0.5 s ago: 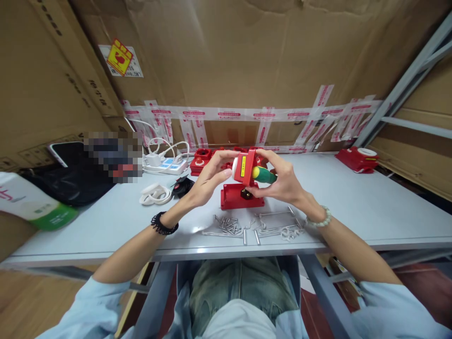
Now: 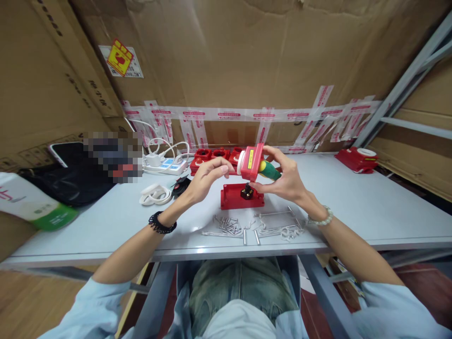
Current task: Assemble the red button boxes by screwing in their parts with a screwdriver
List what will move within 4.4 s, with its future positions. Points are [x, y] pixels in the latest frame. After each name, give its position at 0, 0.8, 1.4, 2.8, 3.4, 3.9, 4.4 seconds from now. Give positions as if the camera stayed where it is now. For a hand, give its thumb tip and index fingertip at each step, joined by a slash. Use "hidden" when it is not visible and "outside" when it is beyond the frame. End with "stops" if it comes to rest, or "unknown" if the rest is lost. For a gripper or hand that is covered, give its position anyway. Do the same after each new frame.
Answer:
green and yellow screwdriver: [270, 171] [261, 180] [257, 186] [264, 178] [267, 179] [290, 156] [271, 169]
red button box cover: [253, 162] [243, 171] [238, 179] [251, 168] [251, 168] [243, 174] [241, 188]
white plastic ring: [241, 163] [233, 168] [225, 174] [146, 200] [143, 203] stops
left hand: [230, 169]/[235, 172] [234, 165]/[231, 173] [230, 158]/[223, 175] [157, 197]/[157, 192] [241, 203]/[239, 160] [238, 194]/[241, 159] [234, 205]/[243, 176]
right hand: [250, 185]/[256, 149] [246, 189]/[249, 156] [248, 190]/[244, 162] [251, 185]/[255, 154] [250, 189]/[251, 154] [267, 159]/[273, 155] [257, 179]/[270, 178]

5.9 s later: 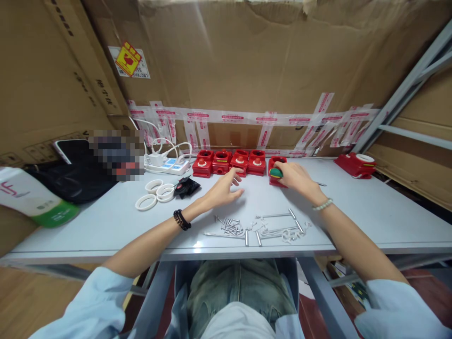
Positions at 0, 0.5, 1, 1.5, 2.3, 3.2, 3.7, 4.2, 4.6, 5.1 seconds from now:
green and yellow screwdriver: [278, 173] [329, 145] [361, 162] [361, 176] [266, 189] [259, 178] [257, 178] [255, 180] [255, 177] [248, 178]
red button box base: [278, 181] [275, 171] stops
red button box with white ring: [355, 165] [355, 165] [349, 164] [345, 173] [243, 186] [232, 183] [232, 182] [226, 180] stops
left hand: [243, 191]/[243, 174] [239, 190]/[240, 179] [233, 196]/[235, 184] [223, 199]/[225, 189] [233, 200]/[237, 178] [237, 195]/[236, 168] [237, 195]/[235, 167] [233, 191]/[231, 163] stops
right hand: [280, 176]/[275, 172] [323, 148]/[328, 149] [349, 163]/[371, 162] [347, 178]/[361, 171] [260, 197]/[254, 180] [250, 189]/[255, 193] [249, 189]/[256, 189] [249, 187]/[254, 187] [245, 183]/[253, 186] [245, 185]/[252, 185]

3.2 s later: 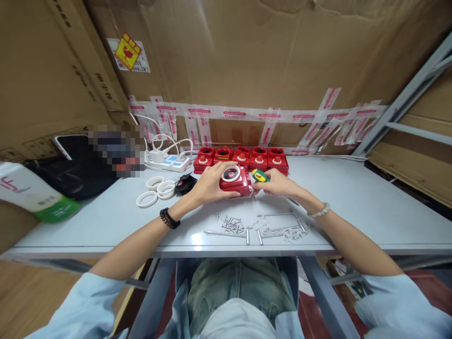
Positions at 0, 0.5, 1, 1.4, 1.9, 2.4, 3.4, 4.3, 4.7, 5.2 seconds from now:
green and yellow screwdriver: [261, 176] [259, 176] [257, 178] [257, 174] [251, 176] [257, 169] [243, 191] [292, 215] [294, 155] [271, 161]
red button box with white ring: [234, 181] [234, 179] [227, 177] [227, 176] [226, 177] [228, 174] [211, 163] [231, 189] [240, 192] [240, 192]
left hand: [239, 193]/[238, 166] [239, 193]/[237, 164] [235, 188]/[233, 160] [235, 187]/[232, 160] [233, 188]/[232, 160] [235, 186]/[233, 160] [223, 173]/[215, 151] [242, 203]/[241, 177] [251, 205]/[251, 177] [249, 204]/[250, 177]
right hand: [252, 187]/[257, 191] [251, 187]/[258, 187] [251, 185]/[256, 185] [247, 181]/[255, 184] [247, 183]/[254, 183] [245, 178]/[249, 175] [244, 198]/[245, 197] [299, 222]/[296, 218] [278, 153]/[281, 154] [259, 159]/[270, 154]

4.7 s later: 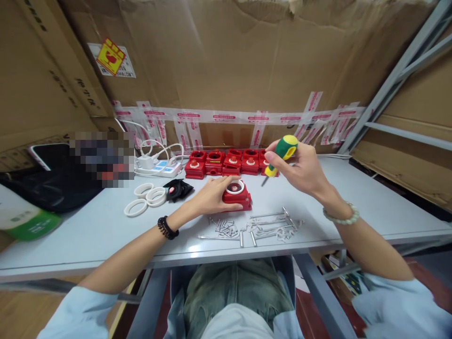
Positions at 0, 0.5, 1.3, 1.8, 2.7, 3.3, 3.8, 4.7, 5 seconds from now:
green and yellow screwdriver: [280, 156] [259, 163] [260, 162] [258, 163] [250, 165] [251, 167] [255, 165] [251, 163] [251, 162]
left hand: [243, 207]/[242, 179] [241, 206]/[241, 179] [241, 206]/[241, 179] [241, 206]/[241, 180] [240, 206]/[241, 181] [248, 194]/[249, 185] [256, 192]/[251, 195] [252, 189]/[252, 179] [253, 190]/[245, 187]
right hand: [265, 155]/[268, 156] [248, 161]/[258, 157] [251, 160]/[259, 153] [248, 160]/[257, 154] [242, 169]/[250, 164] [250, 166]/[243, 161] [238, 168]/[248, 155] [234, 168]/[245, 159] [234, 170]/[244, 161]

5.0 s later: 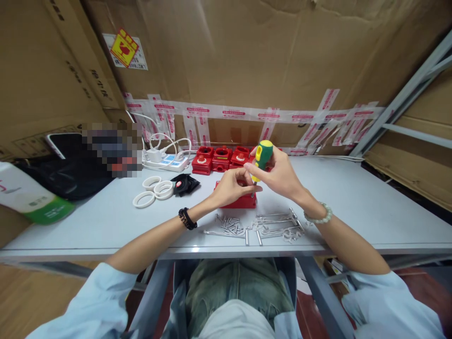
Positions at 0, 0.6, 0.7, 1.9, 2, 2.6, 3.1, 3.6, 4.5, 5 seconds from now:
green and yellow screwdriver: [261, 160] [258, 158] [259, 158] [283, 145] [279, 148] [268, 153] [264, 151] [267, 150] [255, 149] [256, 152]
left hand: [262, 189]/[253, 185] [259, 188]/[259, 181] [259, 188]/[259, 186] [240, 218]/[243, 222] [236, 222]/[240, 227] [243, 193]/[249, 176] [246, 199]/[249, 178] [249, 198]/[249, 181] [256, 185]/[249, 176] [253, 173]/[253, 178]
right hand: [244, 167]/[254, 159] [246, 165]/[254, 161] [246, 164]/[255, 162] [270, 143]/[278, 143] [266, 146]/[277, 146] [256, 153]/[270, 147] [252, 152]/[267, 145] [255, 150]/[269, 144] [246, 144]/[254, 142] [252, 155]/[254, 150]

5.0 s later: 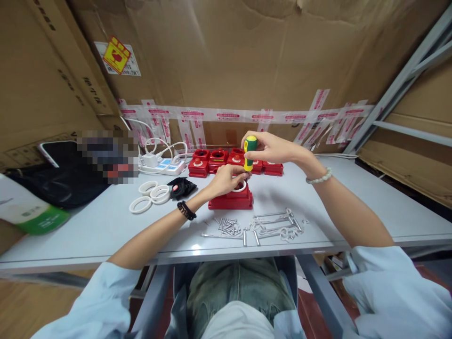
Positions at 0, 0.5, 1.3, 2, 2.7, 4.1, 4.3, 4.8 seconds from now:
green and yellow screwdriver: [250, 153] [251, 151] [255, 151] [252, 151] [254, 149] [262, 139] [264, 139] [275, 131]
left hand: [248, 174]/[249, 179] [250, 174]/[247, 179] [254, 174]/[252, 176] [253, 174]/[249, 171] [252, 174]/[250, 175] [247, 183]/[247, 182] [251, 182]/[247, 182] [231, 203]/[231, 206]
right hand: [246, 156]/[248, 151] [248, 154]/[253, 149] [243, 155]/[252, 147] [242, 160]/[250, 157] [245, 159]/[249, 158] [255, 148]/[257, 148] [256, 148]/[258, 148] [261, 139]/[267, 139]

